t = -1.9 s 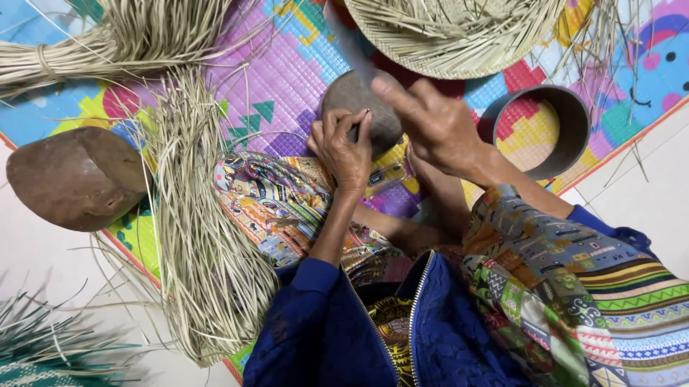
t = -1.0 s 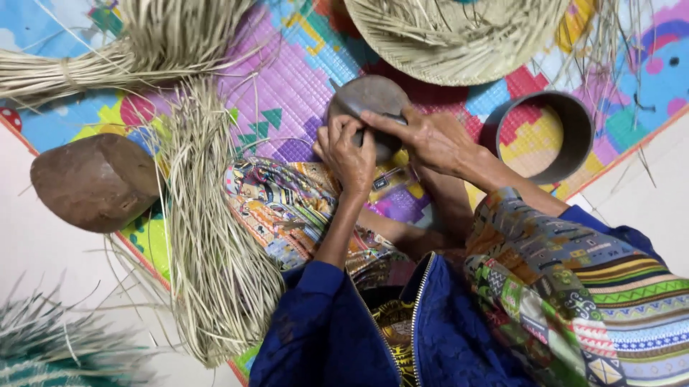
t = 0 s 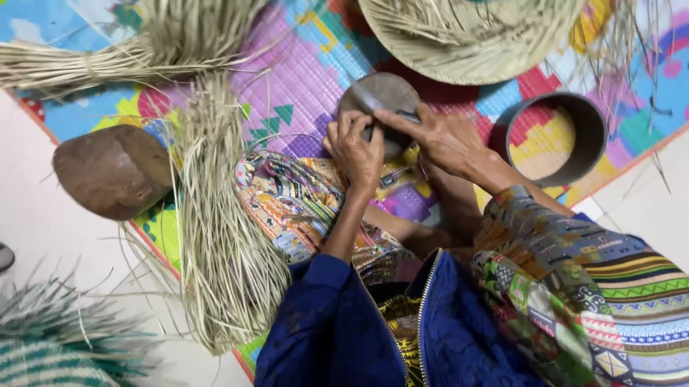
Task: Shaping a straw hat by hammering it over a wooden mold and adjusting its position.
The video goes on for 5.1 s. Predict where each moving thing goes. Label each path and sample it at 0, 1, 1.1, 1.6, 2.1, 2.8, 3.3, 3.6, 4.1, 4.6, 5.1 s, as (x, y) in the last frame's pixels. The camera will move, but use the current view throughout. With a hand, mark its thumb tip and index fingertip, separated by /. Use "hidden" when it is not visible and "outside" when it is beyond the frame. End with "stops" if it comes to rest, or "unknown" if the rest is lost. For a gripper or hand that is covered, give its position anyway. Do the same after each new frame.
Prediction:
knife with black handle: (382, 110) (383, 85) (400, 89) (380, 111) (392, 99) (398, 83) (379, 100) (418, 87) (381, 100) (380, 82) (373, 100)
right hand: (417, 121)/(379, 103) (409, 115)/(388, 93) (414, 119)/(393, 97) (406, 125)/(380, 103) (417, 119)/(399, 97) (410, 123)/(390, 97) (409, 131)/(382, 103) (422, 114)/(417, 79) (404, 126)/(389, 97) (406, 112)/(385, 89) (403, 123)/(374, 99)

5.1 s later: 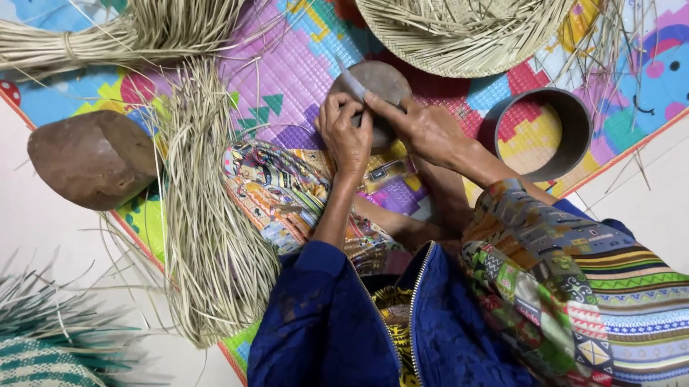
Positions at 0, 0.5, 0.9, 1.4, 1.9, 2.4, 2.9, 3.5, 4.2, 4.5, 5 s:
knife with black handle: (366, 97) (368, 87) (403, 97) (372, 100) (367, 88) (368, 99) (417, 90) (396, 98) (372, 95) (391, 70) (369, 103)
right hand: (395, 120)/(367, 96) (392, 114)/(367, 90) (403, 110)/(391, 70) (390, 124)/(380, 90) (391, 112)/(373, 85) (396, 127)/(368, 100) (435, 95)/(407, 88) (404, 117)/(391, 82) (394, 112)/(377, 88) (400, 109)/(385, 80) (394, 115)/(366, 94)

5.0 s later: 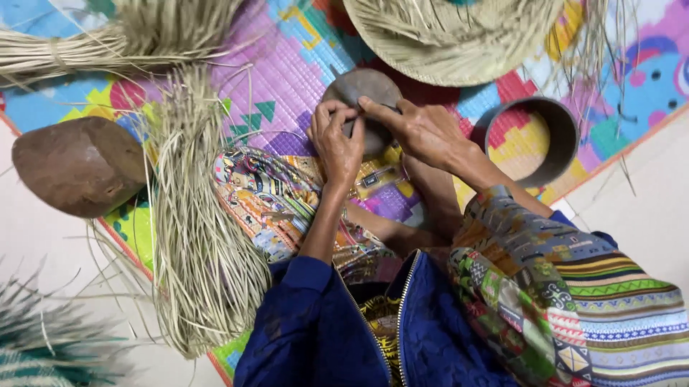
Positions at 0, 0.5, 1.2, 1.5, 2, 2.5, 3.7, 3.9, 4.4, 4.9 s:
knife with black handle: (363, 102) (375, 73) (376, 81) (364, 79) (370, 82) (367, 100) (365, 104) (366, 77) (364, 95) (357, 80)
left hand: (363, 112)/(356, 113) (363, 114)/(359, 110) (339, 110)/(335, 107) (336, 112)/(334, 109) (358, 112)/(350, 108) (354, 108)/(349, 106) (358, 113)/(352, 113) (360, 110)/(351, 104) (363, 104)/(357, 107) (362, 106)/(355, 111)
right hand: (388, 115)/(360, 94) (397, 105)/(379, 80) (396, 103)/(375, 80) (399, 113)/(372, 88) (396, 112)/(373, 91) (395, 117)/(365, 93) (393, 116)/(361, 95) (390, 109)/(370, 84) (391, 111)/(367, 92) (393, 111)/(364, 89)

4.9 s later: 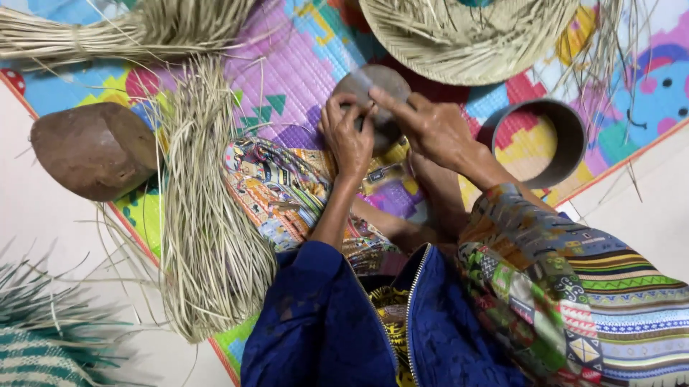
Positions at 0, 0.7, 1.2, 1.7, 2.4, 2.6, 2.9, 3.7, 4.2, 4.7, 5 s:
knife with black handle: (375, 94) (389, 92) (433, 108) (392, 99) (386, 80) (372, 92) (373, 97) (445, 133) (433, 143) stops
left hand: (376, 118)/(369, 123) (379, 119)/(372, 114) (382, 117)/(378, 114) (381, 121)/(375, 122) (377, 118)/(371, 121) (376, 120)/(370, 119) (376, 124)/(370, 123) (373, 120)/(377, 109) stops
right hand: (407, 124)/(381, 102) (409, 123)/(397, 93) (425, 129)/(433, 95) (404, 130)/(391, 105) (401, 124)/(383, 93) (404, 130)/(379, 99) (402, 135)/(375, 107) (433, 152)/(441, 138) (426, 162)/(432, 150) (427, 161)/(433, 149) (429, 161)/(437, 145)

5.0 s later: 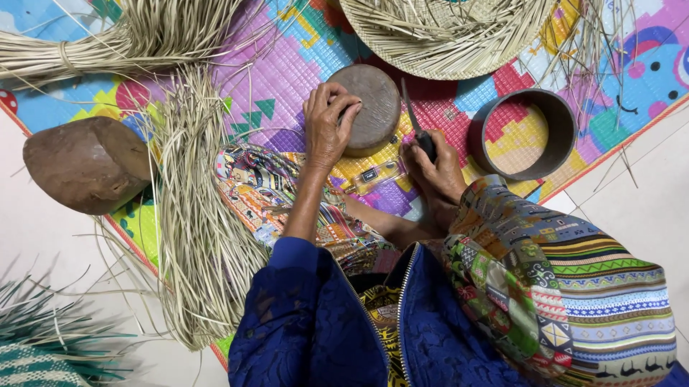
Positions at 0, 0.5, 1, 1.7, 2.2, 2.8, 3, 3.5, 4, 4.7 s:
knife with black handle: (418, 129) (359, 99) (378, 44) (348, 94) (356, 75) (343, 102) (343, 89) (367, 63) (412, 110) (411, 135)
left hand: (360, 106)/(357, 105) (356, 112)/(351, 112) (359, 113)/(354, 110) (356, 117)/(349, 117) (355, 114)/(351, 112) (354, 113)/(348, 112) (354, 111)/(346, 110) (354, 112)/(349, 111) (339, 114)/(342, 105) (355, 111)/(354, 107)
right hand: (413, 149)/(420, 133) (388, 123)/(367, 99) (390, 91)/(379, 68) (385, 127)/(351, 99) (385, 114)/(359, 82) (381, 116)/(354, 93) (375, 115)/(347, 87) (374, 105)/(365, 93) (410, 135)/(412, 99) (401, 157)/(405, 142)

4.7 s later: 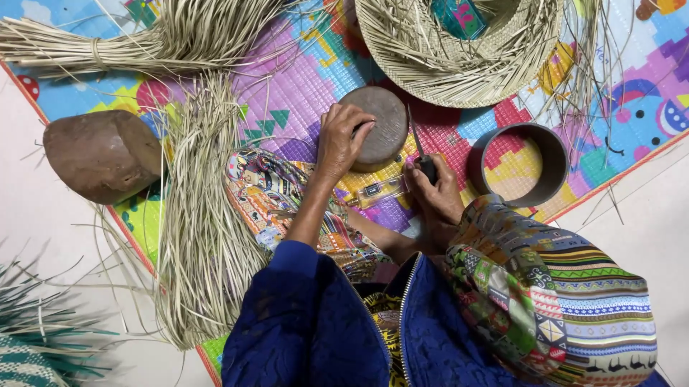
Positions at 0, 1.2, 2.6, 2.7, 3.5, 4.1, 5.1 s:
knife with black handle: (421, 154) (371, 105) (449, 161) (447, 158) (434, 144) (448, 142) hidden
left hand: (371, 126)/(371, 123) (369, 130)/(365, 131) (384, 134)/(379, 129) (383, 133)/(378, 131) (383, 127)/(360, 95) (377, 127)/(375, 124) (362, 115)/(354, 97)
right hand: (410, 174)/(415, 160) (394, 130)/(380, 104) (430, 176)/(439, 166) (430, 176)/(438, 166) (441, 162)/(444, 140) (396, 115)/(394, 88) (398, 124)/(400, 95)

